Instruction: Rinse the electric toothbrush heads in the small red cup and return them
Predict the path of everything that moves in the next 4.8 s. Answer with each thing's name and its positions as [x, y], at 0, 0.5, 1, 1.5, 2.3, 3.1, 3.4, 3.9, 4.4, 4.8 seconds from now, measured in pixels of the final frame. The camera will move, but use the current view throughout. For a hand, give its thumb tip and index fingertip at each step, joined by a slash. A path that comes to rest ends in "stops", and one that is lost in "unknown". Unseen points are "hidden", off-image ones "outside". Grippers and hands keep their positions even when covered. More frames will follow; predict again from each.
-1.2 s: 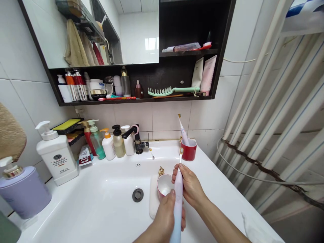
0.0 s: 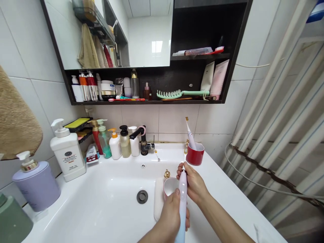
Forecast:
pink and blue electric toothbrush handle: [183, 206] [174, 197] [171, 192] [176, 199] [188, 213] [186, 212] [182, 203] [172, 193] [177, 182] [182, 151]
red cup with gold ornament: [170, 189] [170, 189] [170, 189] [170, 189] [170, 189] [170, 189] [170, 189] [170, 189] [177, 200] [181, 170]
white toothbrush head: [185, 154] [165, 149] [157, 152] [161, 153] stops
white toothbrush head: [157, 155] [157, 155] [157, 155] [177, 157] [194, 165] [188, 163] [191, 161] [171, 146] [175, 150] [183, 131]
left hand: [174, 185]/[187, 201] [163, 180]/[179, 190] [160, 177]/[175, 186] unknown
right hand: [182, 163]/[181, 166] [166, 152]/[167, 155] [158, 155]/[158, 154] [173, 159]/[173, 163] [190, 166]/[193, 173] [186, 167]/[187, 178] [186, 167]/[187, 176] [171, 186]/[168, 179] [176, 179]/[174, 178] [180, 155]/[180, 156]

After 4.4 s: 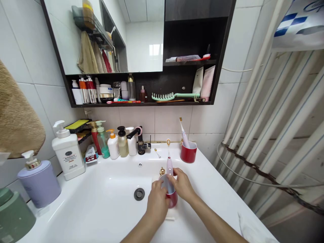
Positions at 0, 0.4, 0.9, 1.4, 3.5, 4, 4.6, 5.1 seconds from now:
pink and blue electric toothbrush handle: [170, 177] [175, 150] [172, 138] [169, 137] stops
Hello Kitty electric toothbrush handle: [185, 140] [185, 140] [185, 140] [185, 140] hidden [149, 168] [160, 216] [167, 204]
red cup with gold ornament: [170, 193] [174, 167] [173, 152] [172, 153] stops
red cup with gold ornament: [188, 153] [188, 153] [188, 153] [188, 153] [188, 183] [173, 190] [168, 191] [166, 190]
white toothbrush head: [169, 148] [176, 130] [172, 122] [168, 122] stops
white toothbrush head with colored bristles: [181, 124] [181, 124] [181, 124] [181, 124] hidden [124, 139] [143, 166] [160, 153]
left hand: [166, 203]/[171, 195] [172, 169]/[175, 166] [174, 149]/[173, 146] [171, 150]/[169, 140] unknown
right hand: [169, 175]/[168, 174] [174, 153]/[173, 154] [172, 140]/[171, 142] [177, 142]/[178, 134] [195, 194]/[196, 186] [176, 195]/[178, 190] [172, 194]/[171, 189] [164, 201]/[161, 198]

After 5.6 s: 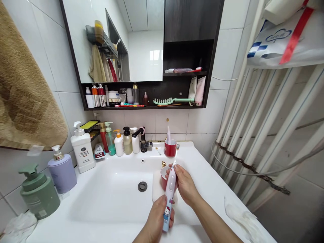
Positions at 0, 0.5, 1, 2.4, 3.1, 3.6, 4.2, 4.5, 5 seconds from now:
Hello Kitty electric toothbrush handle: [169, 199] [169, 204] [170, 205] [152, 189] [153, 182] [168, 205] [178, 223] [176, 222] [179, 222]
white toothbrush head: [158, 151] [158, 151] [158, 151] hidden hidden [179, 162] [184, 170] stops
white toothbrush head with colored bristles: [176, 155] [177, 158] [177, 157] [156, 151] stops
left hand: [164, 194]/[173, 204] [164, 200]/[172, 211] [164, 200]/[172, 212] [148, 175]/[156, 181] [148, 173]/[157, 181] [162, 194]/[175, 206] [170, 210]/[185, 223] [170, 210]/[183, 221] [173, 210]/[184, 221]
right hand: [175, 164]/[171, 166] [174, 163]/[173, 168] [175, 164]/[174, 167] [157, 149]/[157, 149] unknown

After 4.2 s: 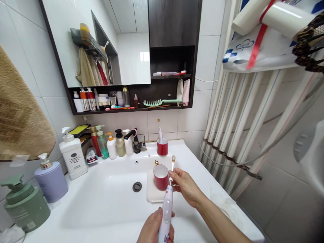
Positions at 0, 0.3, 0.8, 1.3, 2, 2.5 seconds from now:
left hand: [158, 204]/[173, 215] [159, 205]/[172, 214] [162, 205]/[173, 213] [162, 204]/[172, 212] [164, 203]/[174, 211] [165, 205]/[175, 214]
right hand: [169, 172]/[173, 179] [168, 172]/[171, 179] [168, 172]/[171, 179] [168, 173]/[170, 180] [169, 174]/[172, 182] [170, 177]/[171, 186]

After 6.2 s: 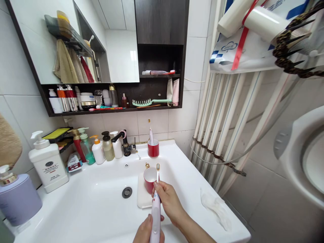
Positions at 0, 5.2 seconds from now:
white toothbrush head: [158, 174] [165, 180]
right hand: [155, 182]/[155, 195] [169, 165]/[159, 176]

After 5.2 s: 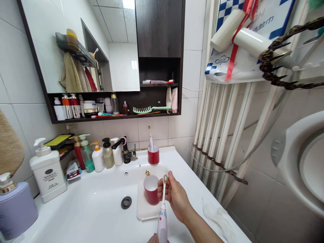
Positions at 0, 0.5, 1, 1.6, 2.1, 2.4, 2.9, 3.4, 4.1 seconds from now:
Hello Kitty electric toothbrush handle: hidden hidden [153, 228] [154, 226] [153, 221] [154, 222] [154, 222] [153, 219] [150, 218]
white toothbrush head: [165, 188] [160, 187] [155, 182] [154, 174] [152, 168] [156, 166] [156, 167] [154, 166] [153, 166]
right hand: [169, 172]/[159, 184] [164, 175]/[156, 184] [155, 185]/[149, 193] [154, 183]/[150, 196] [153, 190]/[147, 196] [155, 189]/[149, 193] [151, 200]/[149, 206] [153, 193]/[147, 199] [148, 206]/[148, 209]

